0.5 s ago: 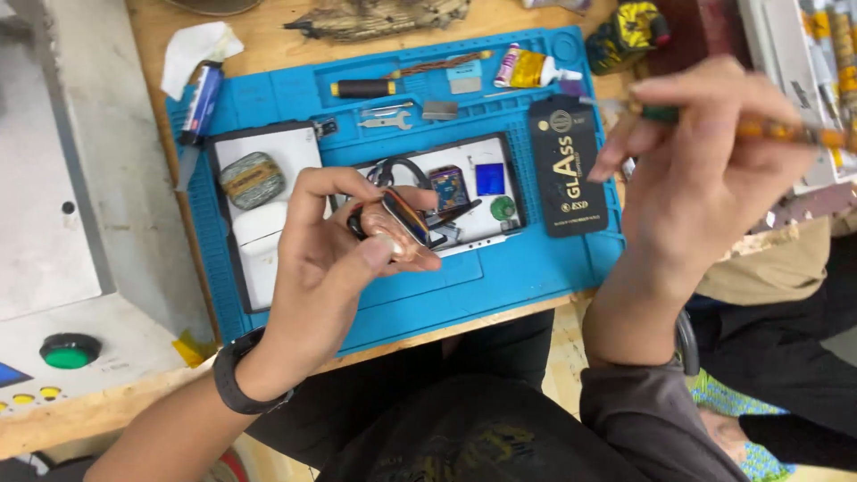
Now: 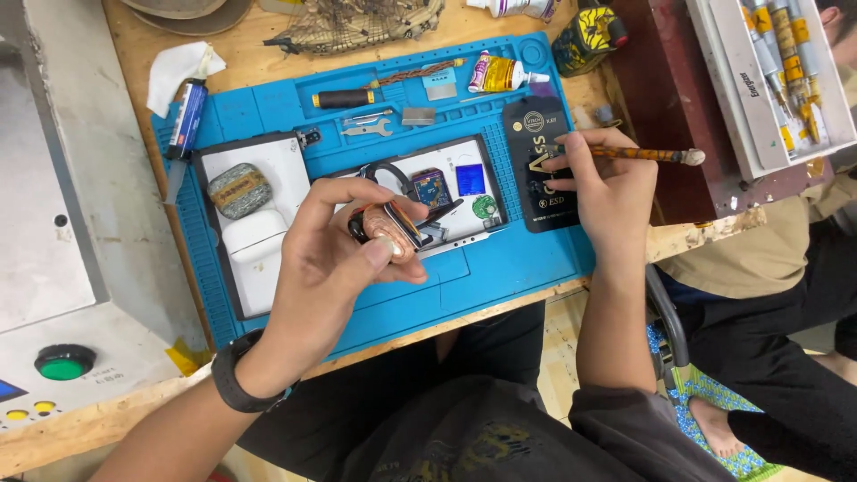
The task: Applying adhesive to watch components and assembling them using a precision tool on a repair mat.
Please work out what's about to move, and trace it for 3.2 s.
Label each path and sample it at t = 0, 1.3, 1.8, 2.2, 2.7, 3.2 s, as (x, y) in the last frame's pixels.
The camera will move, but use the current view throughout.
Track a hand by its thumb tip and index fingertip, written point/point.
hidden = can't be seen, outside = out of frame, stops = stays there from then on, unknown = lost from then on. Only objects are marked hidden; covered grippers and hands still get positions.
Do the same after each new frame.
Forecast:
watch with copper-colored holder: (390, 229) (360, 242) stops
orange and black precision tool: (629, 153) (519, 270) (520, 285) (519, 286) (515, 283) (513, 290)
left hand: (389, 243)/(388, 202) (381, 265)/(370, 204) (382, 260)/(372, 199) stops
right hand: (570, 134)/(563, 143) (470, 282)/(452, 251) (458, 285)/(441, 257) (461, 286)/(439, 258) (451, 278)/(435, 254) (444, 285)/(432, 258)

